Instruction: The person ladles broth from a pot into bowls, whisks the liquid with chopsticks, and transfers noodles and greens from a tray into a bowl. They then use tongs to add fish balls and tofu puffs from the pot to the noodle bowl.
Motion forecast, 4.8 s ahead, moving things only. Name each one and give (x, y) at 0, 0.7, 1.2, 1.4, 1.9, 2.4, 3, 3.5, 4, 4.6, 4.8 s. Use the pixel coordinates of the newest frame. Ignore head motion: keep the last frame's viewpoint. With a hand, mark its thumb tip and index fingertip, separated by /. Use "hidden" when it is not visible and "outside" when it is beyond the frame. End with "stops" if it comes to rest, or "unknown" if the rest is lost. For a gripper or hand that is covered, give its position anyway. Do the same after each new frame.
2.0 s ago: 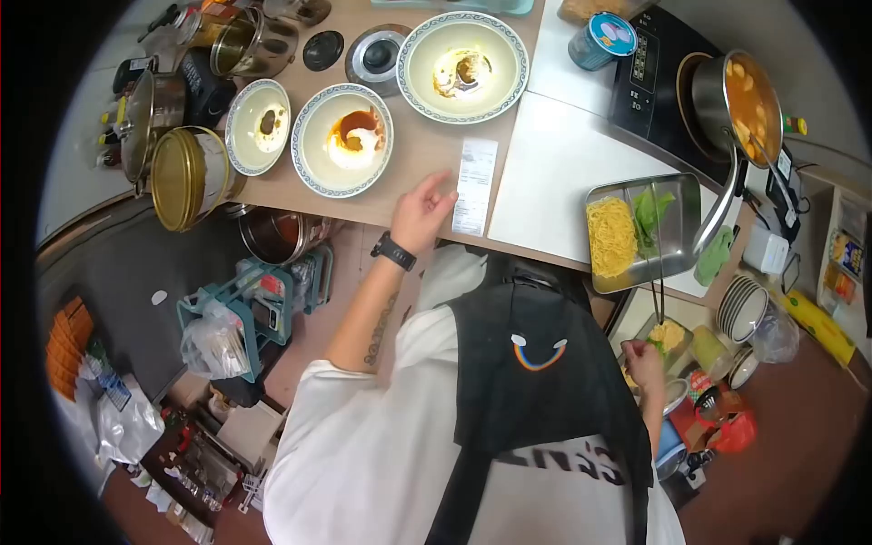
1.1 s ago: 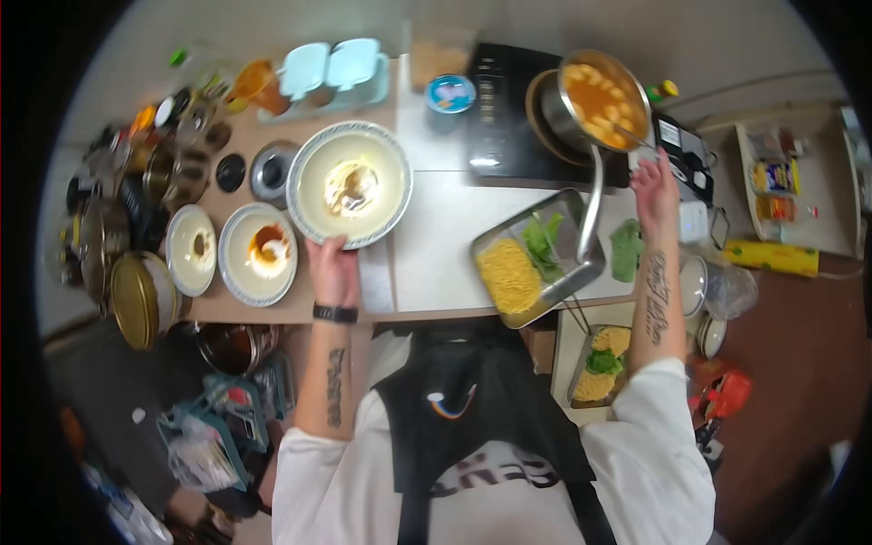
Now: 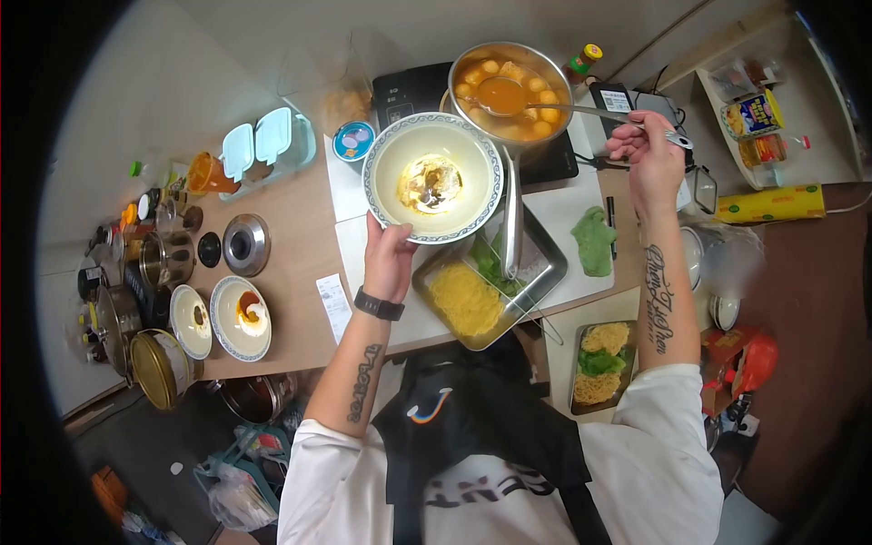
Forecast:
steel ladle: (579, 110) (517, 154) (578, 110) (581, 107) (577, 111) (542, 136) (582, 113) (589, 109) (591, 109) (562, 128) (545, 138)
right hand: (648, 116)/(630, 117) (597, 184)/(576, 181) (611, 120)/(596, 114) (613, 111)/(596, 110) (655, 121)/(635, 120) (629, 174)/(609, 165) (611, 119)/(595, 117) (642, 120)/(625, 118) (629, 114)/(613, 113) (651, 136)/(630, 134) (632, 156)/(609, 150)

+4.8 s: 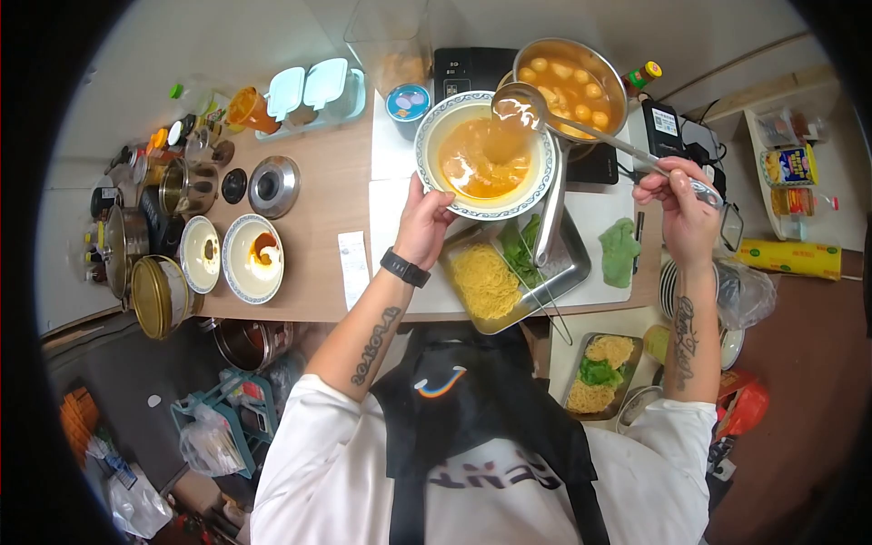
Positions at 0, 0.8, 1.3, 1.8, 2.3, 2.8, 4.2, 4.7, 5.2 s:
large blue-rimmed soup bowl: (485, 155) (485, 155) (485, 154) (485, 155) (484, 154) (484, 155) (470, 159) (410, 200) (353, 220)
steel ladle: (602, 136) (641, 121) (646, 118) (639, 116) (605, 128) (638, 116) (617, 118) (618, 145) (618, 145)
long metal tongs: (546, 294) (546, 294) (546, 294) (546, 294) (546, 294) (546, 294) (546, 294) (546, 294) (528, 265)
left hand: (447, 195)/(441, 161) (446, 193)/(438, 161) (446, 193)/(437, 160) (445, 194)/(440, 161) (445, 191)/(440, 160) (445, 193)/(440, 160) (435, 197)/(425, 166) (380, 245)/(373, 210) (334, 263)/(326, 234)
right hand: (680, 171)/(660, 160) (676, 133)/(661, 128) (683, 133)/(669, 130) (700, 136)/(684, 132) (682, 160)/(661, 151) (675, 142)/(662, 135) (678, 182)/(664, 166) (608, 209)/(612, 192) (537, 305)/(549, 291)

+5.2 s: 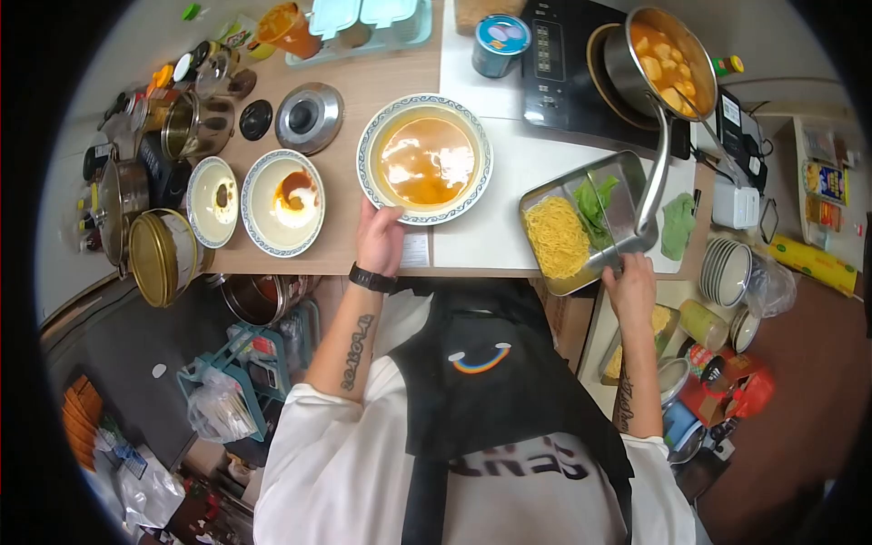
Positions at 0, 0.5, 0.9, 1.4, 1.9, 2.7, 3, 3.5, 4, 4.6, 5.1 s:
large blue-rimmed soup bowl: (424, 159) (383, 137) stops
long metal tongs: (605, 228) (455, 178) (397, 152) (405, 152) (417, 154) (419, 162) (412, 161) (393, 143) (398, 138) (405, 170) (405, 163)
round steel lid with black knob: (308, 117) (308, 117) (302, 118) (259, 102) (180, 121) (175, 126) stops
blue-rimmed bowl with red sauce: (283, 203) (283, 203) (283, 203) (283, 203) (283, 203) (283, 203) (283, 203) (283, 203) (283, 203) (268, 165) (269, 154)
left hand: (396, 209)/(384, 173) (361, 184)/(355, 161) (287, 145)/(275, 122) (229, 115)/(223, 99) (167, 124)/(163, 112) (326, 240)/(330, 215) (377, 255)/(384, 233) (373, 243)/(367, 214) (369, 247)/(369, 220) (317, 209)/(312, 189) (340, 234)/(344, 212)
right hand: (610, 270)/(623, 257) (507, 229)/(507, 205) (440, 173)/(441, 160) (444, 161)/(444, 139) (450, 165)/(452, 146) (453, 174)/(455, 158) (438, 175)/(438, 158) (425, 175)/(424, 156) (436, 158)/(433, 138) (437, 181)/(438, 160) (441, 180)/(436, 157)

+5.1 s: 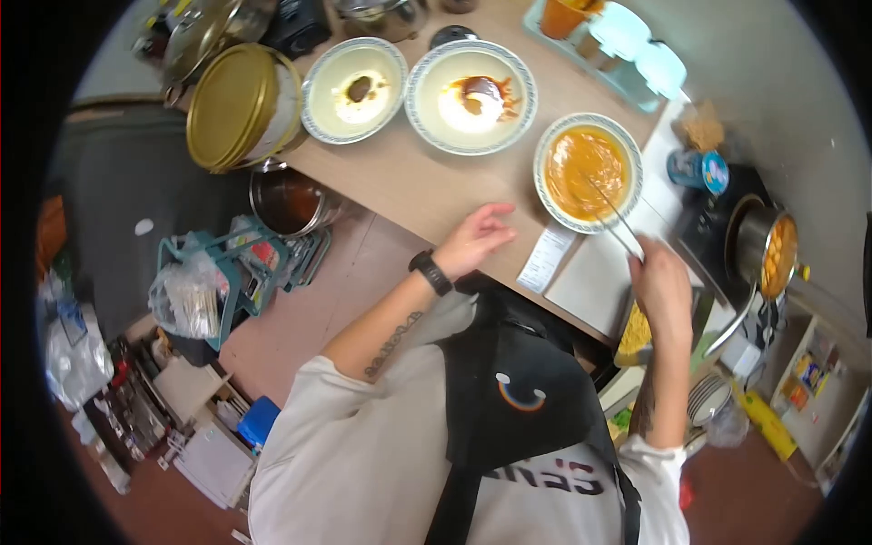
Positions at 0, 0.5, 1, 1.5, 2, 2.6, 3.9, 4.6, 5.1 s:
long metal tongs: (614, 221) (621, 225) (627, 217) (631, 201) (637, 227) (632, 228) (667, 404) (615, 268) (594, 228)
rectangular steel tray: (659, 327) (659, 327) (659, 327) (659, 327) (659, 327) (659, 327) (621, 310) (570, 157) (566, 141)
portion of yellow noodles: (635, 331) (635, 331) (635, 331) (635, 331) (635, 331) hidden (627, 357) (578, 236) (556, 199)
green leafy vegetables: (687, 305) (687, 305) (687, 305) (687, 305) (687, 305) (687, 305) (663, 328) (603, 162) (595, 134)
left hand: (513, 233)/(514, 210) (515, 271)/(518, 257) (514, 281)/(518, 268) (559, 307)/(564, 292) (549, 299)/(554, 286) (540, 293)/(547, 282) (591, 328)/(596, 313) (486, 225)/(487, 169) (481, 190)/(479, 139)
right hand: (640, 259)/(642, 237) (637, 261)/(639, 242) (639, 246)/(642, 230) (647, 244)/(650, 235) (654, 249)/(648, 241) (646, 253)/(642, 251) (681, 430)/(676, 424) (647, 320)/(638, 300) (627, 263)/(614, 250)

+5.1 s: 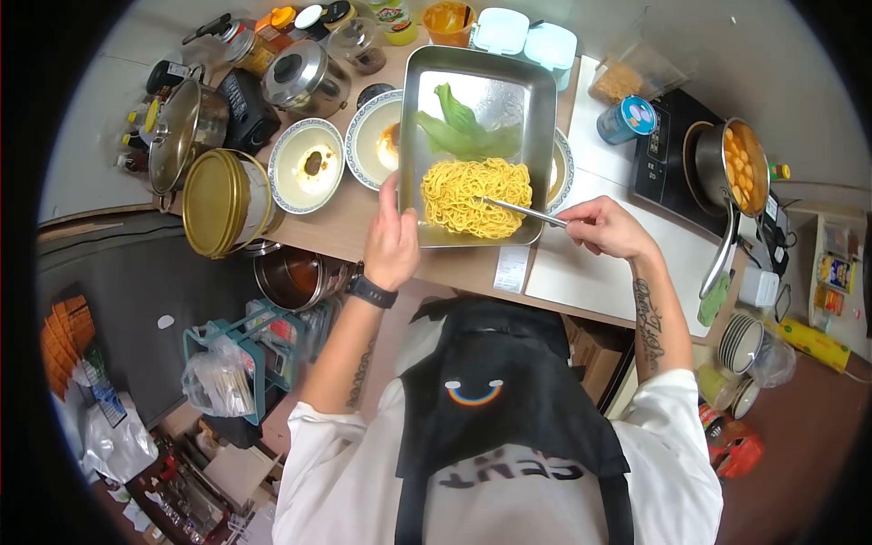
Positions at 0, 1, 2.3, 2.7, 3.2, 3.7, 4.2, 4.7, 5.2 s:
long metal tongs: (527, 211) (570, 189) (594, 205) (589, 200) (570, 186) (561, 185) (575, 180) (553, 177) (577, 178)
rectangular steel tray: (477, 147) (401, 180) (400, 184) (408, 180) (411, 178) (406, 178) (405, 178) (408, 183) (407, 185)
portion of yellow noodles: (476, 198) (513, 157) (515, 180) (518, 170) (514, 164) stops
green leafy vegetables: (466, 129) (390, 167) (369, 178) (393, 168) (404, 165) (403, 166) (402, 168) (403, 174) (401, 176)
left hand: (405, 211)/(393, 173) (370, 256)/(352, 233) (373, 254)/(358, 225) (376, 253)/(362, 227) (376, 256)/(357, 230) (371, 260)/(354, 234) (371, 260)/(355, 237) (375, 264)/(355, 242) unknown
right hand: (569, 230)/(555, 224) (598, 208)/(590, 188) (647, 231)/(644, 218) (628, 225)/(626, 214) (610, 207)/(608, 191) (605, 205)/(598, 199) (626, 206)/(620, 200) (597, 194)/(595, 198) (620, 200)/(617, 193)

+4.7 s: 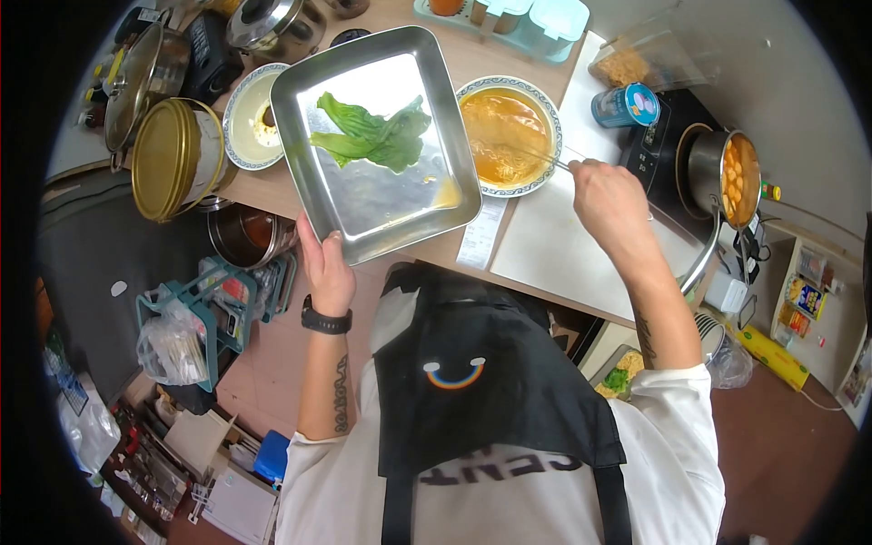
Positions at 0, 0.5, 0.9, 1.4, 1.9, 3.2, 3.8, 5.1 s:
long metal tongs: (542, 155) (569, 160) (554, 166) (576, 165) (544, 163) (572, 163) (541, 158) (537, 167)
right hand: (588, 182)/(585, 185) (613, 193)/(609, 183) (598, 195)/(596, 193) (624, 201)/(620, 194) (589, 192)/(588, 173) (619, 195)/(619, 193) (582, 180)/(576, 173) (578, 191)/(571, 183)

